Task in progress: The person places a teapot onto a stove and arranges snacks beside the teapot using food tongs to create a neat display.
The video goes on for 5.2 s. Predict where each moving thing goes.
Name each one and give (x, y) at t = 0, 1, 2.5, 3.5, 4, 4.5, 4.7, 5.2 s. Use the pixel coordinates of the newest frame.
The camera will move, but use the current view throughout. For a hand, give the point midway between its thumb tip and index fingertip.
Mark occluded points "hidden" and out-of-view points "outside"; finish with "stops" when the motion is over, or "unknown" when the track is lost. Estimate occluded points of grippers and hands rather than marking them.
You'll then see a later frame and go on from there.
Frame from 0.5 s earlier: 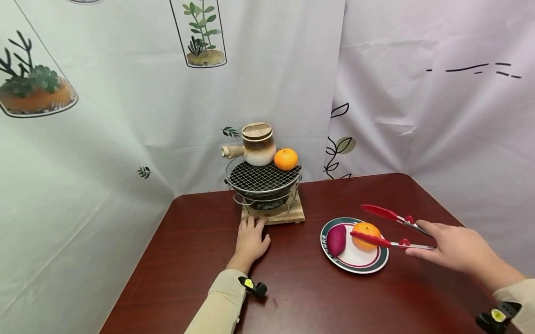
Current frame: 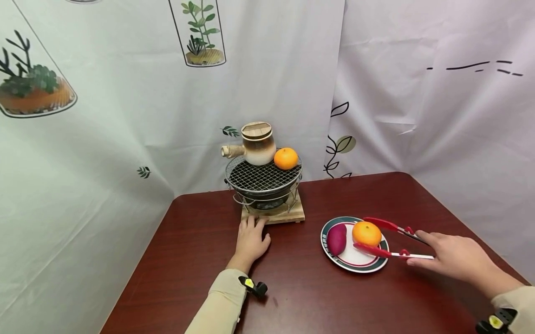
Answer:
red-tipped metal tongs: (399, 241) (394, 228) (357, 180) (315, 171) (306, 172) (304, 172) (306, 171) (327, 169)
orange: (366, 235) (362, 220) (325, 173) (287, 169) (279, 171) stops
right hand: (414, 253) (407, 239) (367, 187) (324, 178) (313, 177) (311, 177) (313, 176) (337, 172)

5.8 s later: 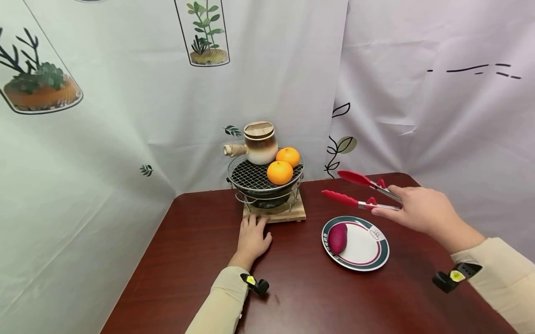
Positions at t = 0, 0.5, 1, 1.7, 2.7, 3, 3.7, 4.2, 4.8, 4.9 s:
red-tipped metal tongs: (370, 194) (376, 228) (375, 244) (381, 245) (372, 245) (365, 234) (360, 213) (359, 202) (343, 163) (339, 158)
purple sweet potato: (338, 238) (338, 238) (338, 238) (340, 238) (337, 223) (337, 213) (339, 201) (337, 189) (319, 148) (316, 143)
white plate with green rim: (355, 243) (355, 243) (355, 243) (355, 243) (354, 234) (352, 223) (350, 217) stops
right hand: (380, 202) (388, 238) (386, 256) (395, 260) (383, 257) (378, 245) (368, 224) (367, 212) (354, 176) (351, 171)

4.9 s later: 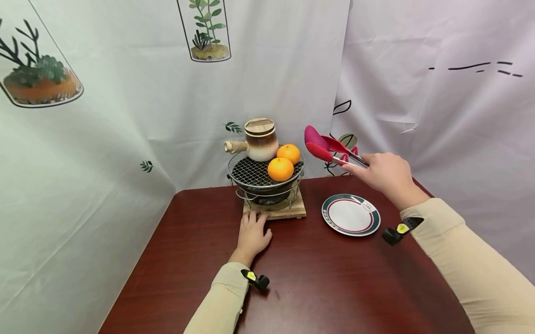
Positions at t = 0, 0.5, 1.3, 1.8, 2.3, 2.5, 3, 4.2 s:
red-tipped metal tongs: (340, 156) (307, 146) (272, 164) (270, 166) (274, 161) (287, 154) (344, 149) (398, 197)
purple sweet potato: (317, 140) (280, 134) (246, 158) (244, 163) (249, 166) stops
right hand: (352, 169) (319, 160) (281, 175) (279, 177) (285, 171) (298, 162) (357, 167) (402, 215)

